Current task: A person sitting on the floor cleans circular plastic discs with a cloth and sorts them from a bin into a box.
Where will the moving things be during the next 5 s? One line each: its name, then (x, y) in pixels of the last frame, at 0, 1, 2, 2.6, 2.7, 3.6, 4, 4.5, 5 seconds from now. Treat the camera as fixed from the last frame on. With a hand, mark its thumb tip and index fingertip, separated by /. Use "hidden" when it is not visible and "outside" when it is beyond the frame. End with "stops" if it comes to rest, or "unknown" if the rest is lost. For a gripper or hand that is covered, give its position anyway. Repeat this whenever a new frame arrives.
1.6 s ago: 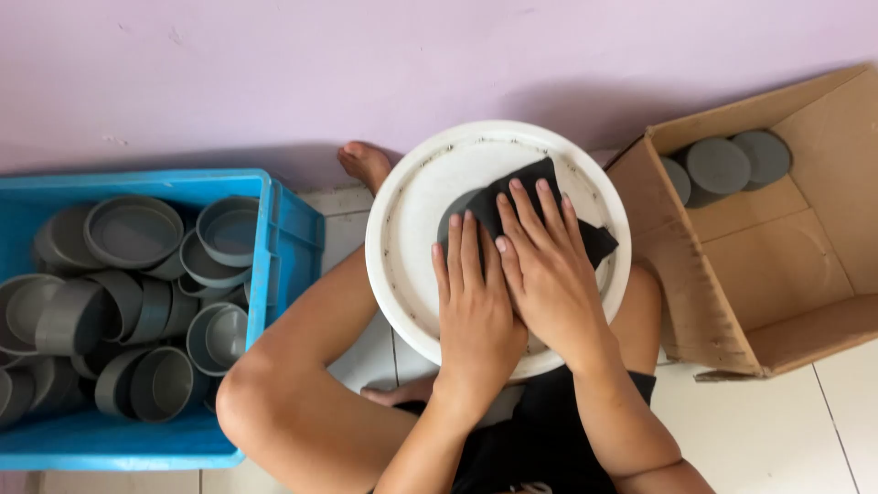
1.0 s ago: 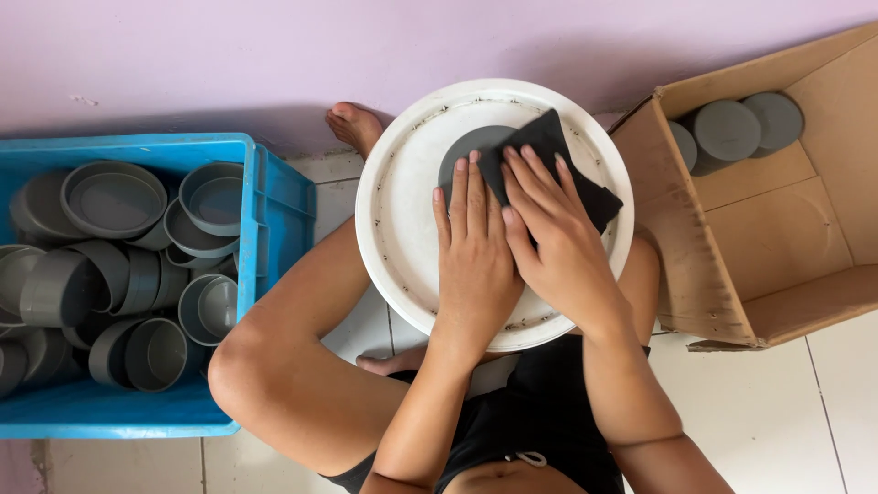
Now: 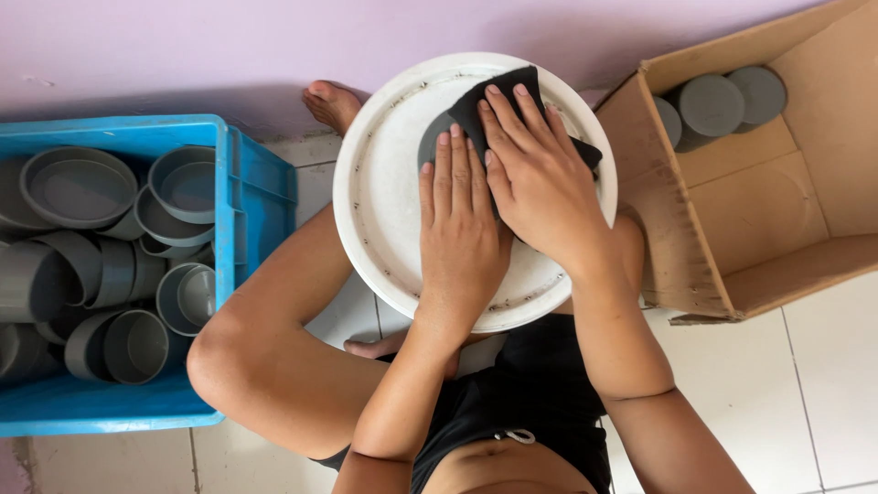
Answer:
black cloth: (519, 130) (537, 174) (499, 130) (546, 187) (542, 174) (547, 172) (534, 162) (539, 154) (531, 146)
round gray plastic cap: (471, 161) (472, 158) (473, 164) (473, 160) (470, 160) (473, 146) (478, 139) stops
left hand: (496, 201)/(474, 143) (496, 204)/(475, 147) (512, 211)/(485, 174) (490, 212)/(484, 175) (497, 208)/(484, 177) (496, 222)/(450, 146) (485, 209)/(467, 161) stops
right hand: (491, 154)/(480, 106) (515, 196)/(506, 145) (475, 130)/(445, 93) (507, 227)/(499, 179) (510, 201)/(500, 152) (520, 188)/(520, 131) (495, 181)/(494, 132) (498, 152)/(507, 101) (492, 128)/(495, 76)

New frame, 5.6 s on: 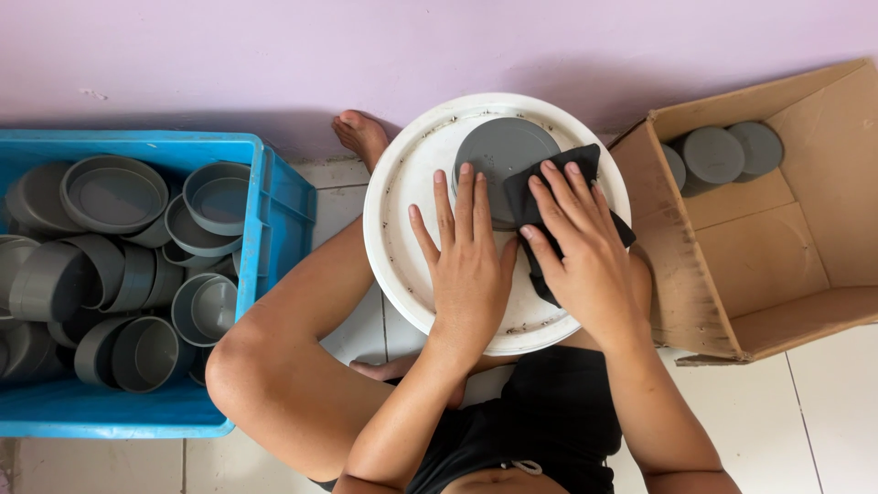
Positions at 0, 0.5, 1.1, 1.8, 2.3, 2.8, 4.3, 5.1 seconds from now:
black cloth: (565, 213) (561, 210) (548, 180) (550, 191) (542, 170) (544, 173) (559, 177) (557, 184)
left hand: (511, 243)/(477, 177) (498, 230)/(502, 207) (507, 231)/(495, 195) (502, 240)/(492, 182) (502, 246)/(493, 182) (499, 249)/(492, 184) (499, 232)/(495, 181) (506, 230)/(494, 179)
right hand: (524, 229)/(529, 178) (555, 182)/(558, 142) (514, 171)/(509, 126) (511, 178)/(515, 136) (498, 161)/(499, 116) (504, 176)/(499, 131) (511, 202)/(506, 152) (517, 214)/(510, 168)

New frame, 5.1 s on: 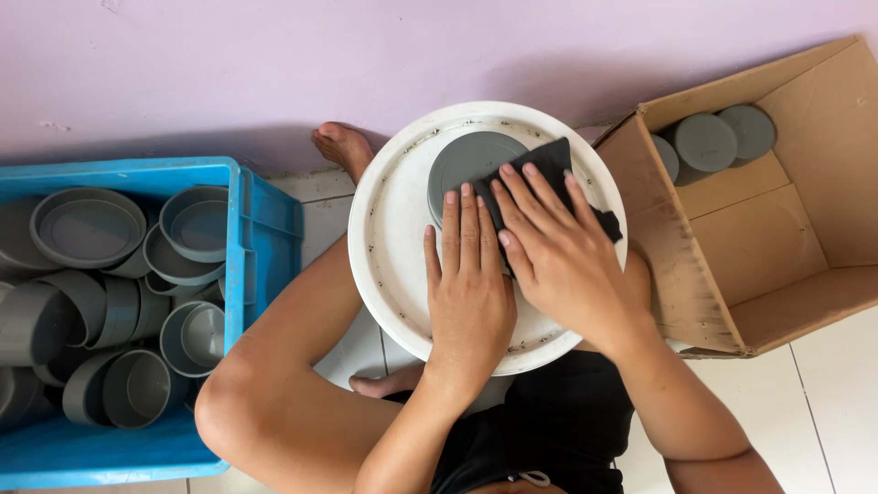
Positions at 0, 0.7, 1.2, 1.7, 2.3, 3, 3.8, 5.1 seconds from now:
black cloth: (545, 199) (542, 187) (544, 181) (524, 167) (522, 167) (536, 181) (520, 169) (534, 223)
left hand: (495, 250)/(478, 197) (492, 248)/(478, 196) (489, 253)/(479, 198) (476, 276)/(477, 196) (480, 280)/(481, 198) (481, 262)/(471, 203) (480, 280)/(478, 204) (485, 255)/(479, 198)
right hand: (504, 233)/(495, 184) (499, 222)/(490, 175) (496, 214)/(488, 163) (482, 168)/(474, 118) (484, 181)/(469, 130) (494, 224)/(470, 180) (458, 156)/(450, 138) (517, 185)/(529, 133)

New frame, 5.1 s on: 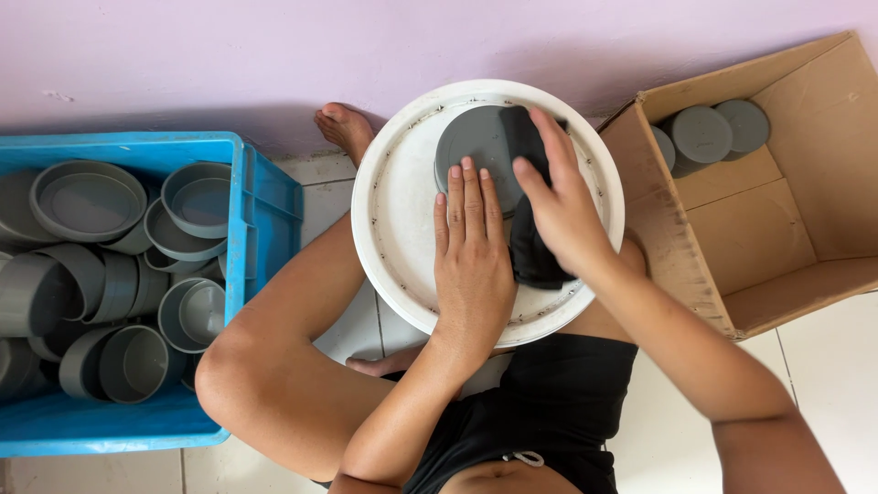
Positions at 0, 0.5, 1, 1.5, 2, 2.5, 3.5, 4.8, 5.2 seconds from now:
black cloth: (535, 199) (532, 177) (470, 157) (549, 157) (568, 222) (553, 169) (564, 187) (490, 175) (527, 169)
round gray plastic cap: (488, 161) (484, 159) (491, 163) (519, 175) (506, 180) (504, 182) (516, 191) (514, 196) (510, 197)
left hand: (487, 229)/(483, 173) (487, 223)/(484, 172) (487, 222)/(479, 172) (465, 204)/(509, 166) (504, 213)/(496, 171) (560, 220)/(513, 176) (502, 250)/(524, 207) (551, 234)/(526, 192) (550, 237)/(527, 192)
right hand: (520, 160)/(533, 111) (505, 114)/(501, 92) (404, 178)/(443, 184) (478, 116)/(471, 135) (548, 187)/(553, 130) (504, 135)/(486, 118) (527, 142)/(507, 120) (424, 185)/(433, 198) (483, 141)/(464, 146)

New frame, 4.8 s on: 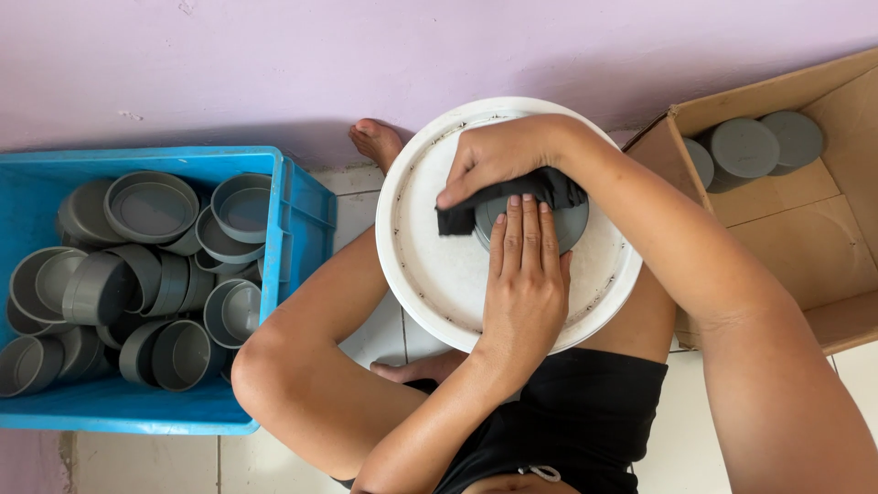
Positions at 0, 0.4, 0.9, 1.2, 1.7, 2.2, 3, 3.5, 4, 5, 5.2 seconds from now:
black cloth: (510, 189) (545, 185) (575, 193) (578, 198) (559, 204) (557, 201) (535, 220) (524, 215) (550, 210) (605, 170) (578, 188)
round gray plastic cap: (531, 211) (527, 212) (527, 210) (533, 210) (529, 211) (530, 212) (530, 210) (520, 212) (525, 205) (521, 188) (515, 191)
left hand: (568, 250)/(543, 208) (568, 253)/(544, 208) (556, 257)/(518, 200) (556, 255)/(510, 200) (528, 258)/(491, 200) (544, 264)/(474, 197) (475, 269)/(442, 205) (473, 249)/(431, 208) (547, 253)/(533, 202) (522, 224)/(489, 175) (473, 200)/(481, 173)
right hand: (444, 199)/(454, 211) (501, 157)/(483, 162) (545, 225)/(538, 174) (546, 238)/(537, 189) (507, 237)/(481, 200) (511, 191)/(499, 148) (490, 279)/(460, 241) (483, 225)/(470, 174) (531, 174)/(539, 136) (647, 124)/(632, 111) (595, 145)/(583, 133)

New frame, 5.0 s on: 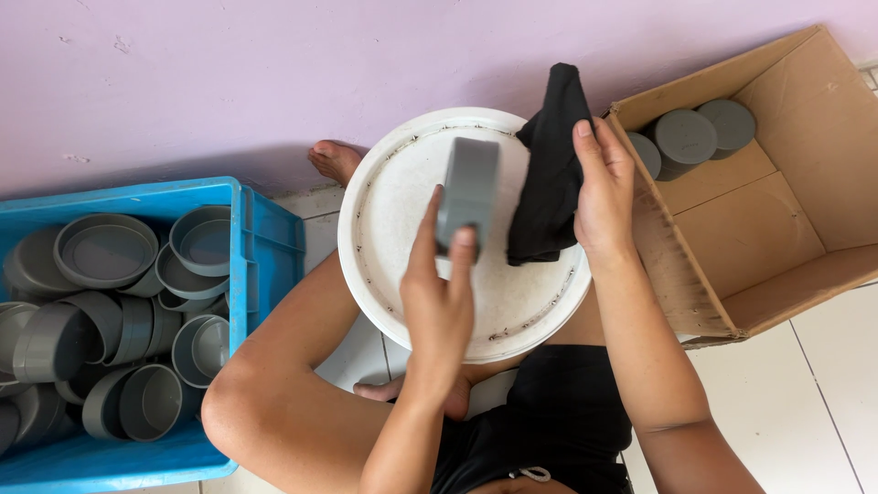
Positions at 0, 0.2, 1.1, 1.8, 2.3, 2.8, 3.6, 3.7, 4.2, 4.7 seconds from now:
black cloth: (551, 172) (528, 191) (570, 162) (505, 248) (533, 224) (526, 233) (536, 225) (530, 237) (533, 233) (533, 244)
round gray plastic cap: (469, 196) (465, 199) (480, 209) (480, 213) (483, 211) (484, 212) (492, 213) stops
left hand: (473, 230)/(438, 187) (423, 212)/(432, 186) (466, 274)/(423, 186) (492, 267)/(404, 187) (502, 268)/(414, 187) (503, 273)/(416, 188) (506, 273)/(425, 184) (504, 270)/(426, 184) (506, 270)/(424, 187) (509, 270)/(432, 186)
right hand: (583, 125)/(569, 115) (538, 149)/(526, 138) (601, 132)/(610, 100) (474, 251)/(447, 234) (458, 234)/(459, 208) (488, 230)/(500, 210) (460, 234)/(466, 217) (461, 258)/(475, 254) (460, 251)/(474, 247) (477, 251)/(499, 252)

